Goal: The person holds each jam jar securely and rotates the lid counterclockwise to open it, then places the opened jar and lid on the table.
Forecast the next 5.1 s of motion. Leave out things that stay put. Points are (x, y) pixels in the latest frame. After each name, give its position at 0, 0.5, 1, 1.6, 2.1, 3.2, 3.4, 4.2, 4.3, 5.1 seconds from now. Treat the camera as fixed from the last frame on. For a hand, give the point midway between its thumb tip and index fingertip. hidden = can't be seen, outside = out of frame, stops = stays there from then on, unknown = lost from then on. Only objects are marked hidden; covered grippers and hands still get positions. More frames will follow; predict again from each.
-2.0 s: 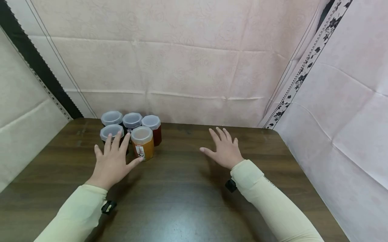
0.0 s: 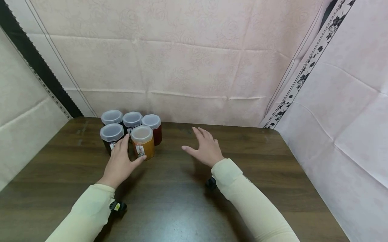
orange jam jar: (143, 143) (143, 143) (143, 143) (143, 143) (143, 143) (143, 143) (143, 143) (148, 144) (148, 143) (154, 144)
translucent plastic jar lid: (141, 132) (141, 132) (141, 132) (141, 132) (141, 132) (142, 133) (142, 132) (148, 134) (148, 133) (155, 135)
left hand: (135, 145) (136, 144) (135, 143) (136, 144) (138, 144) (141, 143) (142, 143) (146, 143) (147, 143) (152, 143)

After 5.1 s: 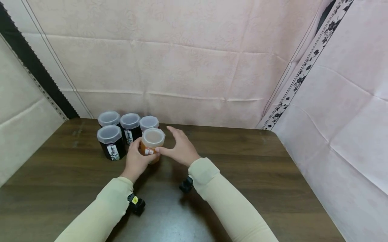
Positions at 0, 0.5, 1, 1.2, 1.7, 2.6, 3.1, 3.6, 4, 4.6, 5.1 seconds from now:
orange jam jar: (152, 146) (157, 147) (163, 148) (166, 148) (173, 148) (183, 151) (185, 152) (187, 154) (187, 154) (185, 155) (186, 158)
translucent plastic jar lid: (153, 136) (160, 137) (166, 138) (169, 139) (176, 140) (188, 144) (190, 145) (191, 146) stops
left hand: (150, 145) (155, 146) (162, 147) (164, 148) (171, 149) (181, 151) (185, 153) (187, 154) (187, 155) (186, 156) (187, 158)
right hand: (161, 137) (164, 137) (170, 138) (173, 138) (180, 138) (184, 140) (183, 142) (185, 144) (185, 146) (183, 147) (183, 149)

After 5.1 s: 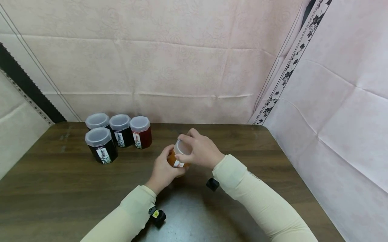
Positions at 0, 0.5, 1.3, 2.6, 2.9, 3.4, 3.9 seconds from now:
orange jam jar: (179, 157) (180, 163) (180, 162) (180, 163) (179, 165) stops
translucent plastic jar lid: (184, 147) (184, 150) (185, 150) (186, 152) (185, 153) stops
right hand: (176, 148) (176, 151) (177, 152) (178, 153) (178, 154) stops

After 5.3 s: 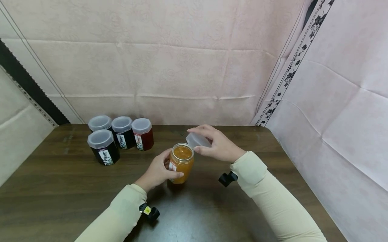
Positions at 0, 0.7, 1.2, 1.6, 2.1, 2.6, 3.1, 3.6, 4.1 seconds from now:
orange jam jar: (181, 164) (178, 158) (178, 156) (177, 155) (178, 152) (176, 149) (175, 144) (174, 139) (173, 135)
translucent plastic jar lid: (198, 141) (202, 140) (203, 140) (203, 139) (203, 138) (205, 138) (208, 138) stops
left hand: (180, 161) (177, 156) (176, 153) (175, 152) (175, 150) (174, 148) (174, 143) (173, 137) (172, 132)
right hand: (189, 140) (194, 138) (196, 138) (197, 137) (199, 138) (202, 137) (204, 136) stops

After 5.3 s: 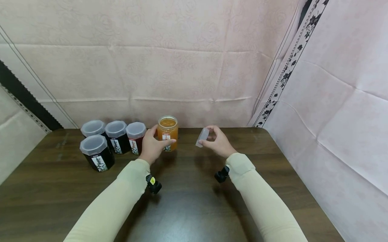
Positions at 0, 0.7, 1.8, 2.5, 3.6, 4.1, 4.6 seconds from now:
translucent plastic jar lid: (202, 137) (201, 136) (198, 134) (197, 134) (196, 134) stops

